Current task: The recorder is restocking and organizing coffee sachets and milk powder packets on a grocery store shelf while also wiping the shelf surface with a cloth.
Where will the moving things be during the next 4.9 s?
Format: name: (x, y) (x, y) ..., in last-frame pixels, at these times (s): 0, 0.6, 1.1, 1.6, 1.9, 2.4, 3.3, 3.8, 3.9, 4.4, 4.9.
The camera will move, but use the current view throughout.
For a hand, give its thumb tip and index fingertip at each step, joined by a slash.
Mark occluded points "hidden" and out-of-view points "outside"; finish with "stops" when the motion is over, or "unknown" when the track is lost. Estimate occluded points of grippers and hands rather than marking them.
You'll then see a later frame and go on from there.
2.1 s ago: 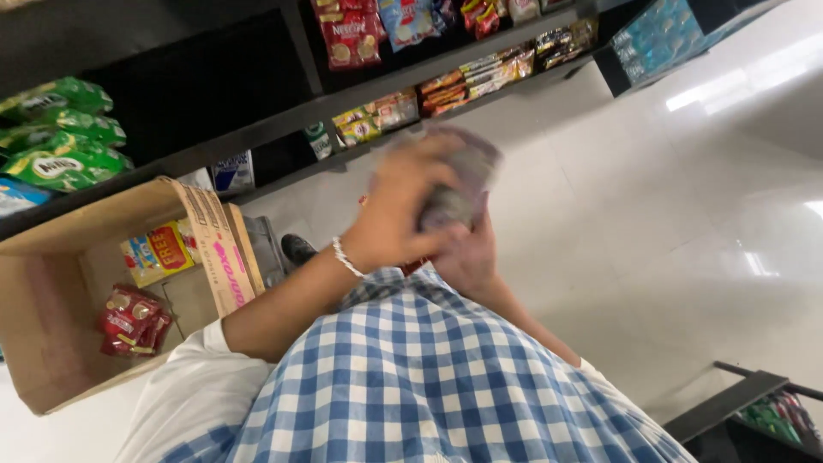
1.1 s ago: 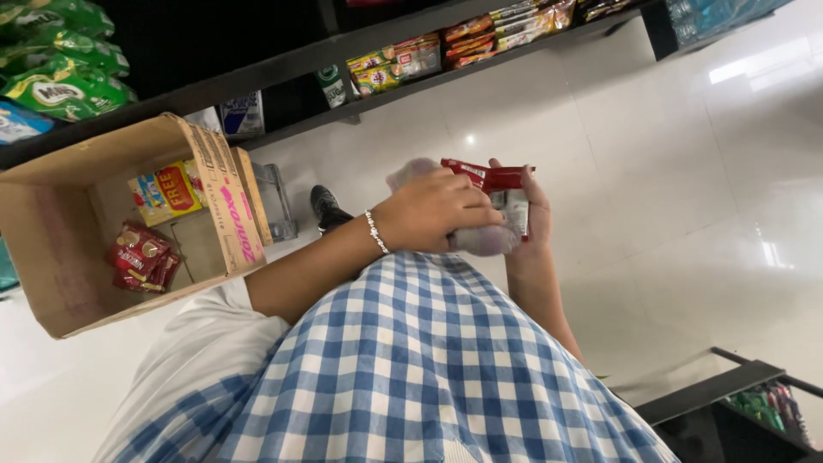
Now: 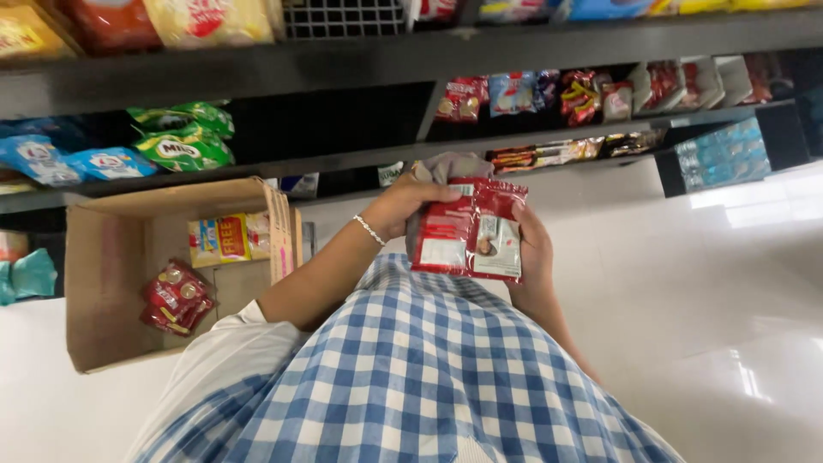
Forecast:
grey-purple cloth: (444, 174) (384, 134) (345, 118) (349, 126) (350, 129) (347, 136) (224, 406) outside outside outside outside
red Nescafe sachet: (469, 229) (466, 25) outside outside outside outside (299, 266) stops
red Nescafe sachet: (176, 292) (176, 292) (176, 292) (176, 292) (176, 292) (176, 292) (176, 292) (176, 292) (176, 292) (230, 394) (202, 433)
left hand: (457, 198)/(471, 162) (368, 97)/(399, 95) (320, 97)/(341, 74) (329, 99)/(350, 83) (332, 103)/(353, 87) (324, 107)/(344, 90) (188, 413)/(191, 387) outside outside outside outside
right hand: (521, 203)/(495, 198) (478, 51)/(506, 16) outside outside outside outside (254, 361)/(249, 353) (247, 413)/(253, 410) (243, 402)/(252, 398) (229, 414)/(241, 403) (210, 435)/(211, 431)

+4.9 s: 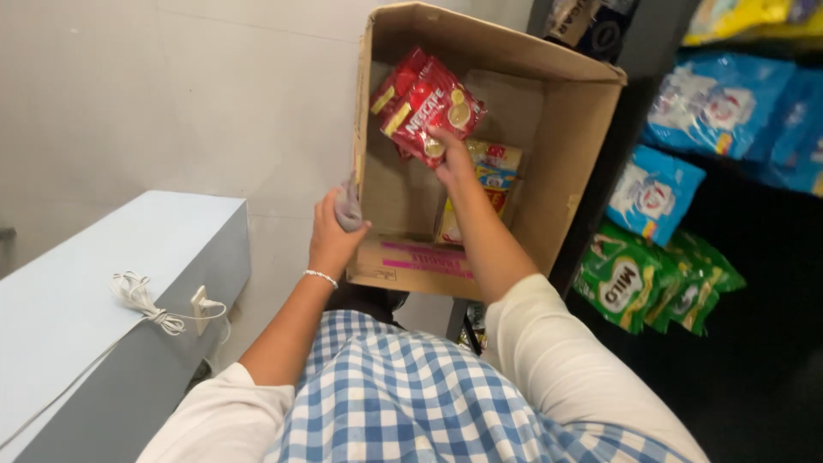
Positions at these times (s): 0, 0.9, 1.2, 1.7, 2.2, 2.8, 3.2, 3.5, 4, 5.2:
grey-purple cloth: (348, 206) outside outside outside outside outside outside outside outside outside
red Nescafe sachet: (433, 116) (653, 453) outside outside outside outside outside outside outside outside
left hand: (368, 230)/(337, 189) (661, 456)/(697, 406) outside outside outside outside outside outside outside outside
right hand: (435, 129)/(432, 124) outside/(653, 417) outside outside outside outside outside outside outside outside

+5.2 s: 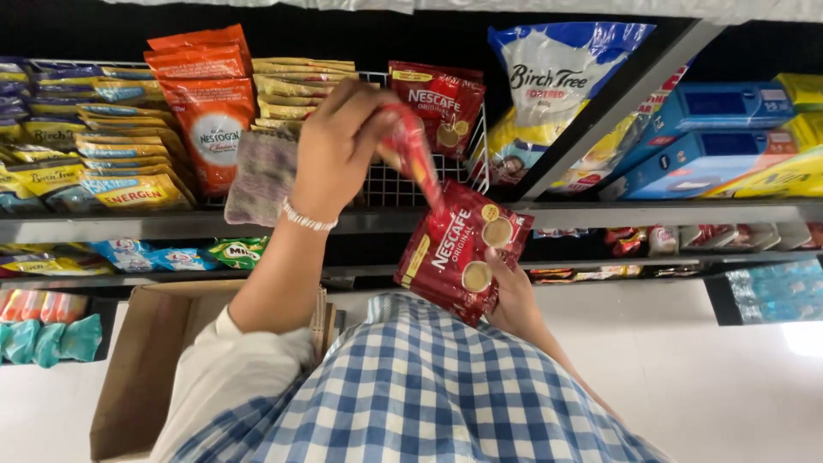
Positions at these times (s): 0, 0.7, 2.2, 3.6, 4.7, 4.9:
grey-purple cloth: (261, 177) (261, 177) (339, 182) (346, 192) (269, 180) (269, 180)
red Nescafe sachet: (411, 152) (438, 106) stops
red Nescafe sachet: (460, 251) (443, 259) (409, 206) (383, 257) (436, 246) (453, 240)
left hand: (388, 114)/(393, 100) (375, 101)/(343, 49) (367, 194)/(355, 170) (347, 221)/(319, 173) (398, 235)/(409, 224) (424, 219)/(432, 207)
right hand: (494, 250)/(480, 235) (482, 255)/(459, 247) (464, 231)/(441, 215) (417, 224)/(399, 214) (493, 228)/(456, 221) (505, 226)/(470, 218)

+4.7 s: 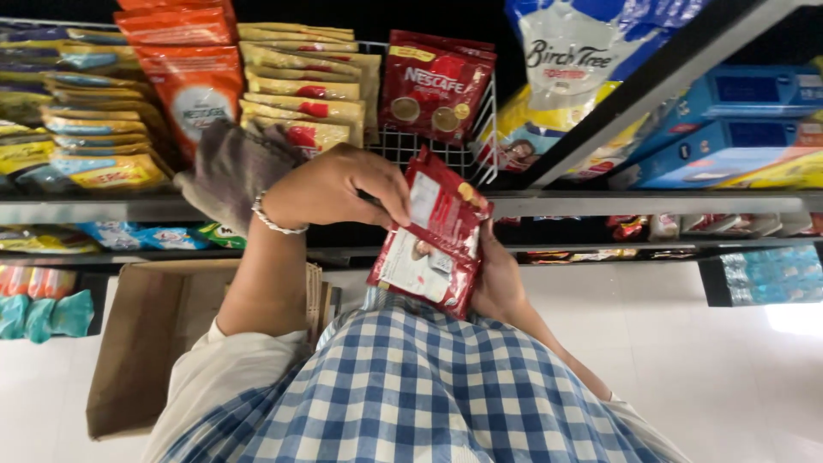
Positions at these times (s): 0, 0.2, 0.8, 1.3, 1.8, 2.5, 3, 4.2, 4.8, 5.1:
grey-purple cloth: (231, 174) (231, 174) (231, 174) (231, 174) (231, 174) (239, 161) (235, 160) (338, 180) (373, 246) (286, 276)
red Nescafe sachet: (431, 238) (458, 229) (458, 215) (501, 109) (469, 103) (432, 114) stops
red Nescafe sachet: hidden hidden hidden (458, 224) (465, 223) (444, 220) (418, 210) (406, 199) (431, 243) (425, 232)
red Nescafe sachet: hidden hidden hidden (439, 279) (445, 281) (424, 280) (398, 268) (443, 257) hidden hidden
left hand: (391, 230)/(402, 219) (419, 212)/(428, 200) (425, 217)/(439, 208) (439, 90)/(449, 78) (440, 72)/(437, 60) (299, 110)/(251, 71) (251, 157)/(216, 138) (362, 203)/(328, 165) (368, 267)/(373, 235) (287, 301)/(268, 253)
right hand: (490, 220)/(451, 212) (503, 216)/(466, 208) (497, 214)/(467, 209) (493, 220)/(471, 210) (495, 222)/(473, 214) (474, 225)/(452, 213) (448, 212)/(428, 199) (468, 220)/(450, 205) (457, 209)/(424, 207) (468, 203)/(437, 199)

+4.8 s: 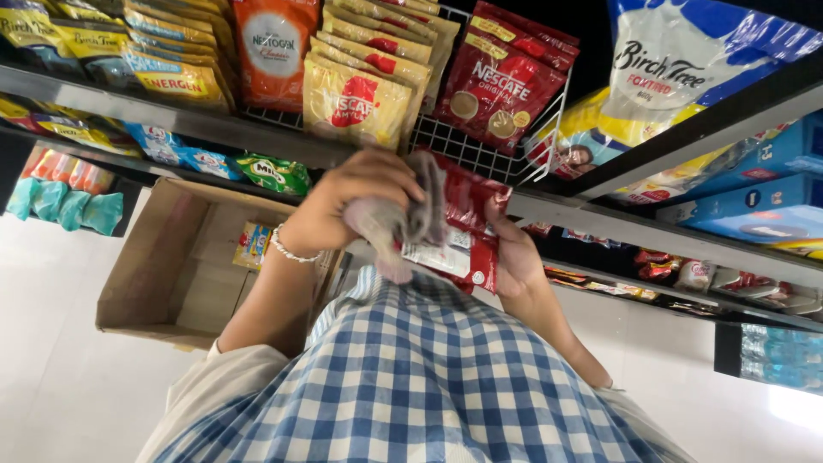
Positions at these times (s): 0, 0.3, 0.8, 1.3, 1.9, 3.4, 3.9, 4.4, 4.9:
grey-purple cloth: (399, 219) (305, 230) (384, 222) (439, 179) (343, 107) (264, 88) (257, 82) (485, 138) (469, 179)
red Nescafe sachet: (457, 229) (452, 213) (437, 181) (476, 208) (481, 237) (471, 79) stops
red Nescafe sachet: hidden hidden hidden hidden hidden (468, 218) (435, 180) (469, 226) (527, 158)
left hand: (389, 239)/(402, 207) (303, 256)/(293, 203) (397, 247)/(355, 181) (456, 256)/(461, 188) (392, 166)/(386, 95) (393, 48)/outside (286, 105)/(235, 66) (504, 215)/(510, 143) (457, 203)/(466, 162)
right hand: (492, 199)/(457, 190) (505, 195)/(473, 185) (480, 181)/(446, 165) (474, 215)/(463, 195) (524, 225)/(506, 209) (515, 198)/(485, 189) (500, 164)/(460, 144) (530, 198)/(485, 168) (559, 195)/(538, 190)

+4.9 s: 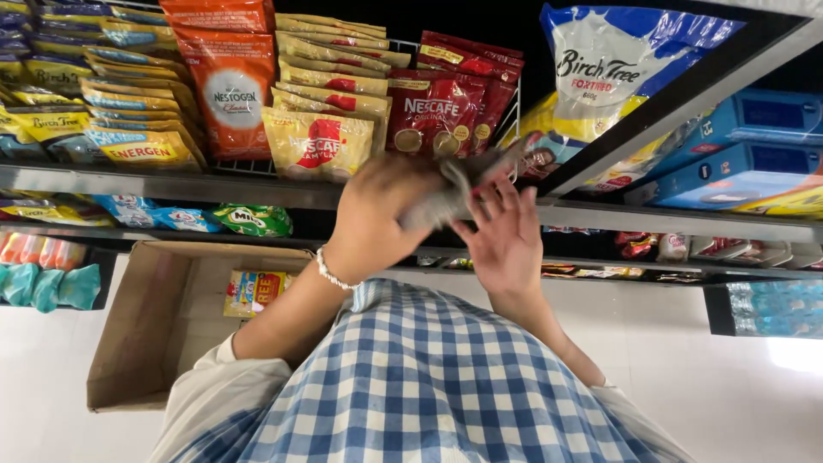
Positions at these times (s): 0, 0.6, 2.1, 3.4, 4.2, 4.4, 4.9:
grey-purple cloth: (444, 195) (464, 170) (319, 129) hidden hidden hidden hidden
red Nescafe sachet: (495, 167) (479, 250) (492, 90) hidden hidden hidden hidden
left hand: (436, 219)/(438, 180) (483, 247)/(488, 178) (461, 101)/(465, 79) (537, 279)/(543, 263) (569, 237)/(565, 215) (563, 194)/(553, 187) (566, 197)/(555, 207)
right hand: (532, 198)/(511, 196) (503, 211)/(450, 191) (535, 207)/(498, 208) (579, 275)/(568, 284) (577, 241)/(582, 220) (577, 190)/(600, 151) (550, 130)/(563, 93)

